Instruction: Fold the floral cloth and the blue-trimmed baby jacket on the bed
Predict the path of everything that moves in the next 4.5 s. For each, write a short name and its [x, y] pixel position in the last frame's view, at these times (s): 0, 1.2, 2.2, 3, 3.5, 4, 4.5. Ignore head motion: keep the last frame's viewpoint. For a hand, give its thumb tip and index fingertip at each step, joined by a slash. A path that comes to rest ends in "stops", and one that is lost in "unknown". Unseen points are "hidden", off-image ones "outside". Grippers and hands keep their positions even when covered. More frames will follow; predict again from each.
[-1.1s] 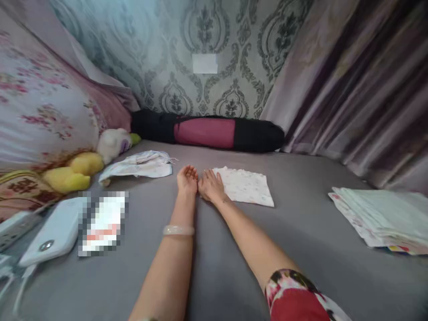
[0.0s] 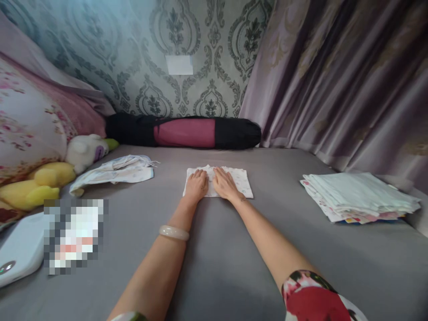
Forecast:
white floral cloth: [217, 182] [217, 182] [219, 182] [222, 160] [224, 185] [220, 194] [220, 194]
left hand: [207, 178]/[207, 174] [206, 177]/[204, 173] [198, 174]/[197, 171] [194, 153]/[196, 151] [191, 185]/[196, 184] [186, 204]/[195, 204] [213, 190]/[215, 184]
right hand: [215, 178]/[214, 169] [233, 176]/[234, 171] [238, 173]/[236, 169] [251, 158]/[246, 155] [256, 187]/[248, 186] [259, 207]/[247, 206] [233, 191]/[227, 185]

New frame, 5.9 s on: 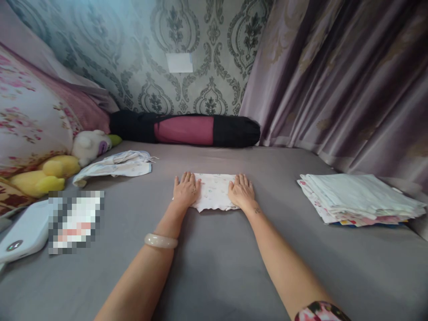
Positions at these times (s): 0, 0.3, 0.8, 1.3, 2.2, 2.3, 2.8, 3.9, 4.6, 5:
left hand: [200, 181]/[195, 175] [196, 179]/[193, 173] [193, 180]/[189, 174] [208, 184]/[204, 177] [203, 178]/[205, 176] [196, 174]/[199, 173] [166, 171]/[169, 171] [164, 173]/[165, 172] [190, 176]/[195, 168] [197, 184]/[203, 176]
right hand: [231, 183]/[237, 176] [233, 182]/[237, 174] [233, 183]/[237, 176] [222, 185]/[225, 176] [215, 187]/[216, 178] [213, 186]/[215, 177] [203, 186]/[208, 176] [178, 183]/[182, 174] [199, 183]/[201, 174] [201, 184]/[203, 176]

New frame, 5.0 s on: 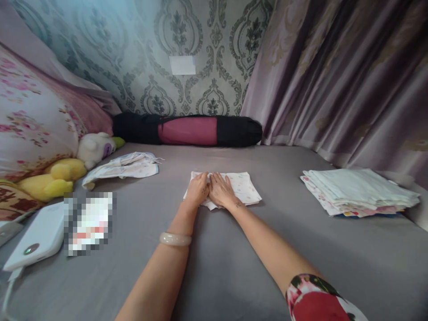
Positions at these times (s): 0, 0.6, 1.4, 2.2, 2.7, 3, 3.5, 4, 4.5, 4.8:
white floral cloth: [222, 189] [222, 189] [222, 189] [222, 189] [225, 190] [224, 190] [224, 192] [265, 188] [378, 180] [406, 177]
left hand: [205, 184]/[210, 175] [213, 183]/[212, 178] [213, 184]/[213, 178] [208, 181]/[206, 177] [192, 178]/[185, 183] [195, 180]/[188, 186] [194, 178]/[188, 184] [230, 164]/[224, 169] [319, 163]/[314, 166] [346, 167]/[346, 171]
right hand: [210, 183]/[210, 175] [220, 183]/[222, 175] [230, 184]/[230, 176] [238, 181]/[240, 175] [253, 179]/[252, 185] [248, 183]/[249, 185] [249, 185]/[249, 187] [278, 177]/[278, 179] [376, 162]/[374, 165] [411, 169]/[407, 166]

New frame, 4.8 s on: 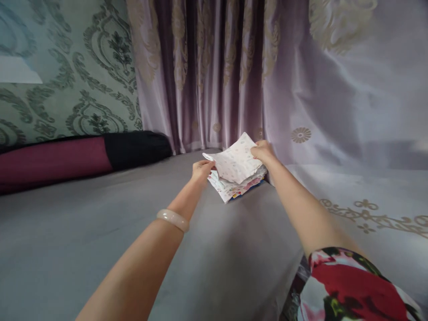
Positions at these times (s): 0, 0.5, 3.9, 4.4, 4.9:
white floral cloth: [235, 162] [241, 162] [223, 170] stops
blue-trimmed baby jacket: outside outside outside outside [2, 192]
left hand: [215, 162]/[216, 165] [224, 165]/[223, 167] unknown
right hand: [251, 152]/[251, 150] [256, 154]/[256, 152] [113, 230]/[121, 214] [116, 229]/[121, 214] [121, 223]/[123, 209]

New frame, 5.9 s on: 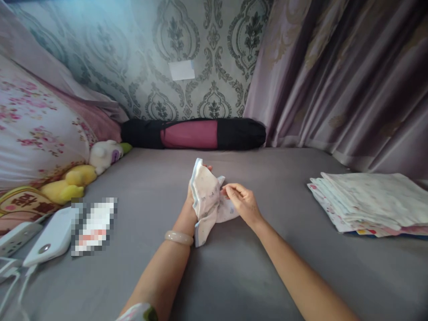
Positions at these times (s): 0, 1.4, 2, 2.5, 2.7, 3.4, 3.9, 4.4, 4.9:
blue-trimmed baby jacket: hidden [231, 207] [234, 203] [227, 191] [218, 175] [224, 160] [224, 159] [224, 175] [219, 224]
right hand: [225, 190]/[221, 191] [243, 195]/[249, 190] [264, 181]/[261, 180] [263, 166]/[258, 165] [268, 143]/[263, 142] [265, 129]/[261, 129] [262, 120]/[258, 126] [270, 138]/[261, 141] [242, 170]/[242, 174]

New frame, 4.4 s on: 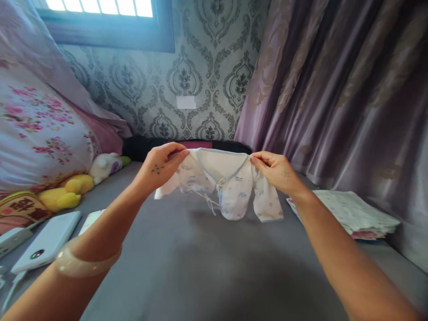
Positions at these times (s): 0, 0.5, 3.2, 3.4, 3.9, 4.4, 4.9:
blue-trimmed baby jacket: [219, 182] [213, 228] [212, 218] stops
left hand: [189, 153]/[189, 156] [194, 181]/[190, 185] [160, 192]/[159, 189] [161, 194]/[151, 191] [182, 227]/[178, 226] [176, 228]/[179, 227] [180, 204]/[175, 217]
right hand: [250, 157]/[246, 159] [233, 182]/[232, 186] [261, 199]/[260, 197] [266, 202]/[266, 197] [249, 246]/[242, 228] [255, 246]/[243, 228] [245, 236]/[238, 230]

